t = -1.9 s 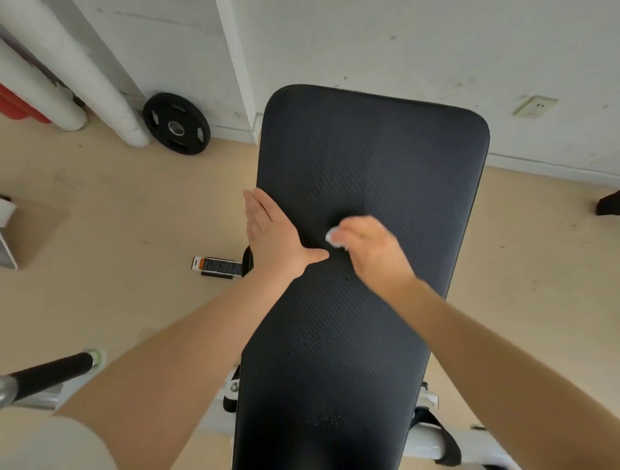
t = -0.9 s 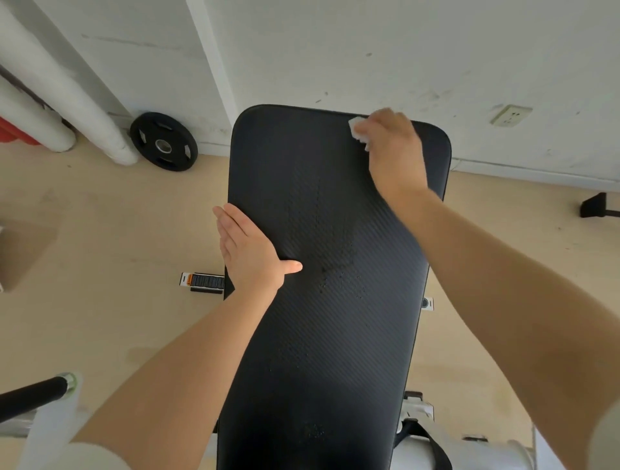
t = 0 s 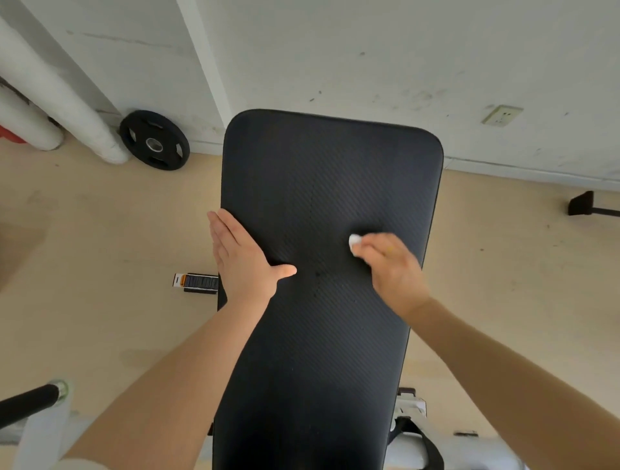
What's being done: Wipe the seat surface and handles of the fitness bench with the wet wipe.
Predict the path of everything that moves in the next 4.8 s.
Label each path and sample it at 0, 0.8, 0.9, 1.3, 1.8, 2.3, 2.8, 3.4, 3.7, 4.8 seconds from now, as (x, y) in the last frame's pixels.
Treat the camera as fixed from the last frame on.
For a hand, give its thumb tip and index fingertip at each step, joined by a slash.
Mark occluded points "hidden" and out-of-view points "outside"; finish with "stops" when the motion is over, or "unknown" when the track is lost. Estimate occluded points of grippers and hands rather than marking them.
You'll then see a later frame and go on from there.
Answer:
white wet wipe: (356, 242) (378, 249) (413, 175) (395, 238) (412, 205) (353, 305) (327, 323) (294, 319) (324, 248) (224, 313)
left hand: (295, 262)/(219, 207) (344, 280)/(261, 243) (342, 280)/(262, 242) (343, 281)/(262, 242) (337, 281)/(261, 242) (288, 332)/(228, 276) (285, 334)/(226, 277) (285, 333)/(229, 278) (284, 331)/(229, 277) (187, 296)/(222, 279)
right hand: (366, 256)/(356, 245) (389, 250)/(382, 251) (427, 178)/(414, 176) (399, 243)/(410, 252) (421, 203)/(409, 197) (361, 312)/(354, 306) (341, 329)/(326, 325) (310, 323)/(294, 318) (325, 246)/(322, 240) (241, 318)/(227, 319)

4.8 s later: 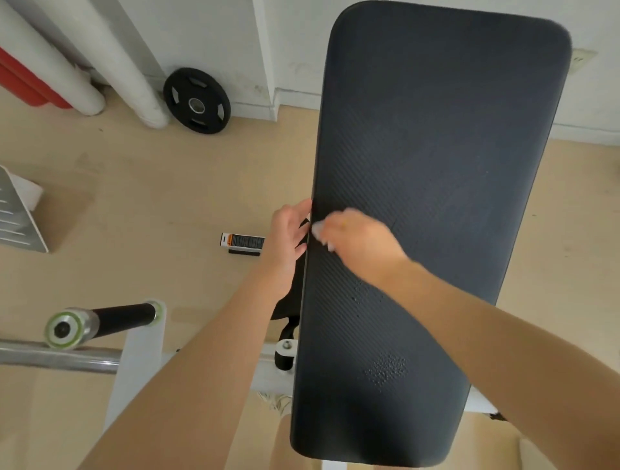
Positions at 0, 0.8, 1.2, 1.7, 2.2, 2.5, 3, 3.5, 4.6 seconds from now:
white wet wipe: (320, 233) (367, 180) (334, 300) (349, 291) (381, 237) (375, 291) (377, 301) (411, 229) (465, 238)
left hand: (291, 206)/(320, 195) (314, 253)/(299, 215) (307, 278)/(301, 231) (339, 301)/(320, 233) (349, 298)/(322, 230) (348, 297)/(324, 232) (343, 283)/(354, 237) (376, 305)/(365, 253) (410, 324)/(397, 256)
right hand: (339, 237)/(322, 238) (380, 177)/(373, 177) (356, 316)/(337, 306) (367, 307)/(355, 304) (405, 241)/(390, 245) (391, 305)/(379, 302) (381, 319)/(378, 302) (434, 238)/(412, 231) (475, 238)/(463, 250)

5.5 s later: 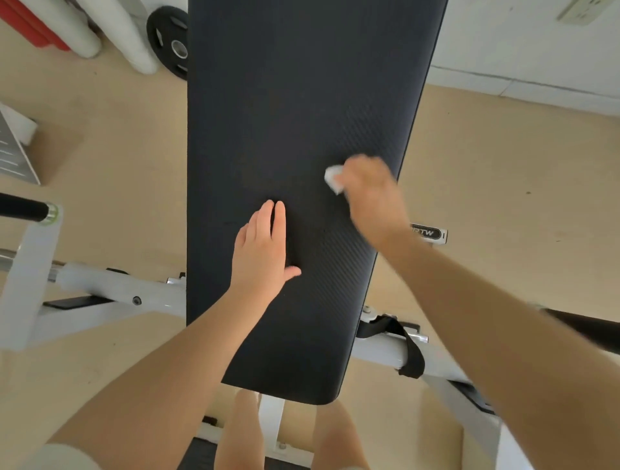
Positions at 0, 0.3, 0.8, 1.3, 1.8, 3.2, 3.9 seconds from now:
white wet wipe: (334, 178) (329, 243) (338, 264) (230, 163) (208, 230) (197, 303) (228, 289)
left hand: (299, 260)/(279, 198) (295, 268)/(279, 201) (294, 274)/(279, 206) (198, 246)/(185, 208) (182, 268)/(187, 231) (180, 280)/(198, 267) (225, 320)/(189, 263)
right hand: (350, 190)/(343, 185) (340, 245)/(333, 254) (351, 276)/(336, 267) (239, 166)/(240, 165) (232, 234)/(214, 239) (201, 306)/(195, 308) (242, 297)/(231, 292)

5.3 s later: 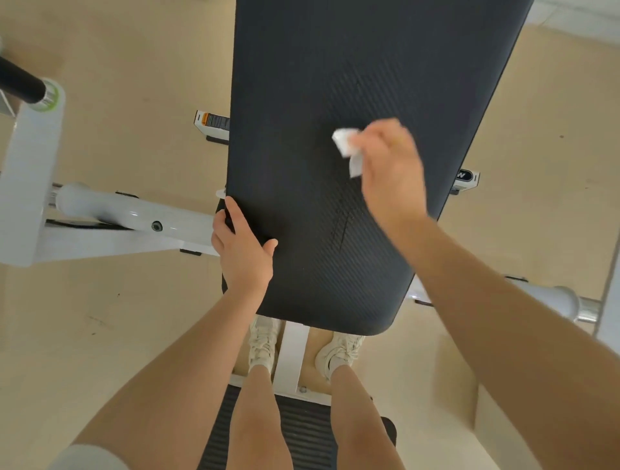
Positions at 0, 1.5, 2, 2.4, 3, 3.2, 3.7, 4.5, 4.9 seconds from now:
white wet wipe: (348, 146) (390, 192) (441, 151) (369, 333) (366, 312) (367, 303) (401, 149) (246, 276) (258, 209)
left hand: (270, 234)/(225, 195) (343, 261)/(282, 219) (341, 262)/(283, 219) (338, 265)/(282, 219) (324, 273)/(288, 228) (304, 274)/(287, 230) (290, 261)/(278, 213) (225, 252)/(225, 219) (218, 256)/(227, 229)
right hand: (367, 145)/(359, 145) (410, 203)/(395, 200) (467, 157)/(448, 144) (380, 355)/(372, 343) (378, 335)/(372, 319) (375, 322)/(370, 313) (410, 165)/(404, 154) (266, 298)/(253, 280) (276, 217)/(266, 211)

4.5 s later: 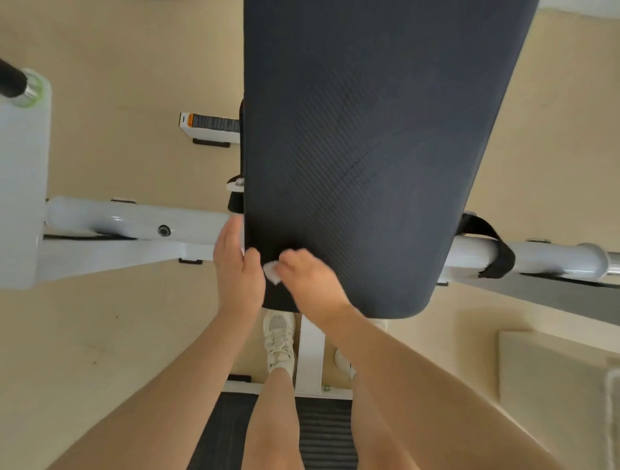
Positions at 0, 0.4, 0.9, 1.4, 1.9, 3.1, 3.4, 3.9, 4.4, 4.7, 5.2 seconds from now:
white wet wipe: (272, 271) (283, 193) (301, 224) (315, 312) (349, 307) (417, 238) (395, 313) (458, 135) (279, 266) (338, 184) (287, 114)
left hand: (250, 246)/(244, 211) (241, 252)/(246, 222) (257, 270)/(234, 212) (275, 301)/(269, 227) (302, 300)/(304, 233) (351, 310)/(360, 247) (352, 307)/(362, 246) (307, 220)/(264, 183) (252, 235)/(236, 202) (253, 190)/(265, 174) (270, 91)/(254, 86)
right hand: (296, 292)/(280, 275) (306, 199)/(291, 196) (324, 228)/(310, 227) (325, 313)/(322, 309) (363, 325)/(350, 301) (432, 242)/(425, 235) (403, 334)/(400, 316) (477, 136)/(466, 130) (292, 265)/(278, 253) (338, 180)/(322, 169) (283, 78)/(255, 78)

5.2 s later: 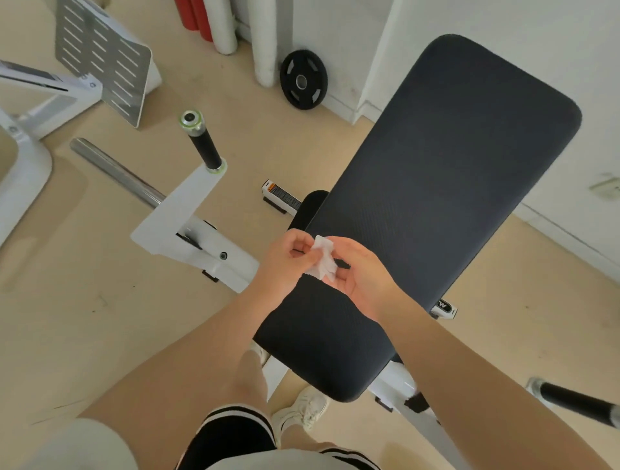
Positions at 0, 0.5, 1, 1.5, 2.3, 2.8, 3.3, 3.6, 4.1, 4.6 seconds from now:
white wet wipe: (323, 258) (316, 177) hidden hidden (404, 69) (490, 49) (508, 61) (488, 49) (582, 115) (554, 169)
left hand: (321, 247)/(317, 241) (297, 185)/(301, 181) (331, 206)/(328, 200) (336, 194)/(333, 199) (389, 116)/(383, 108) (443, 74)/(449, 35) (441, 76)/(448, 34) (441, 77)/(446, 37) (497, 164)/(532, 120) (512, 162)/(561, 120)
right hand: (327, 248)/(318, 240) (329, 175)/(316, 169) (332, 170)/(339, 176) (322, 176)/(335, 181) (404, 60)/(421, 78) (490, 49)/(490, 62) (511, 52)/(503, 78) (488, 50)/(490, 50) (585, 120)/(571, 124) (554, 158)/(555, 155)

